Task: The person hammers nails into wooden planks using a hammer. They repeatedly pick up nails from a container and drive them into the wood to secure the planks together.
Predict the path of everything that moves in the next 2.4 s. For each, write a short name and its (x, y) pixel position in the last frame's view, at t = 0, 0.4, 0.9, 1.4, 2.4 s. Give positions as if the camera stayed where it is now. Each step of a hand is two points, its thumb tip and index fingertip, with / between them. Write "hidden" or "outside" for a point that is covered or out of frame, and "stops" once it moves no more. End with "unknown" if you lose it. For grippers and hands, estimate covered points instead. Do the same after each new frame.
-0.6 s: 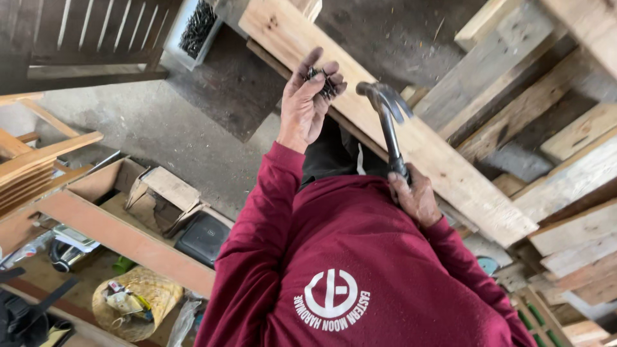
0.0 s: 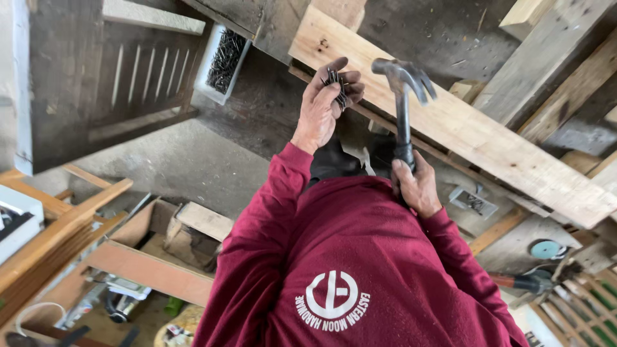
claw hammer with black grip: (402, 114) (392, 115) (388, 111) (389, 107) (352, 86)
bunch of dark nails: (336, 88) (317, 76) (321, 83) (289, 73) (286, 20)
left hand: (337, 84)/(343, 65) (321, 67)/(323, 67) (315, 72)/(315, 73) (279, 53)/(294, 52) (310, 28)/(312, 17)
right hand: (397, 163)/(398, 164) (378, 157)/(379, 162) (377, 156)/(385, 160) (375, 159)/(383, 159) (333, 135)/(344, 137)

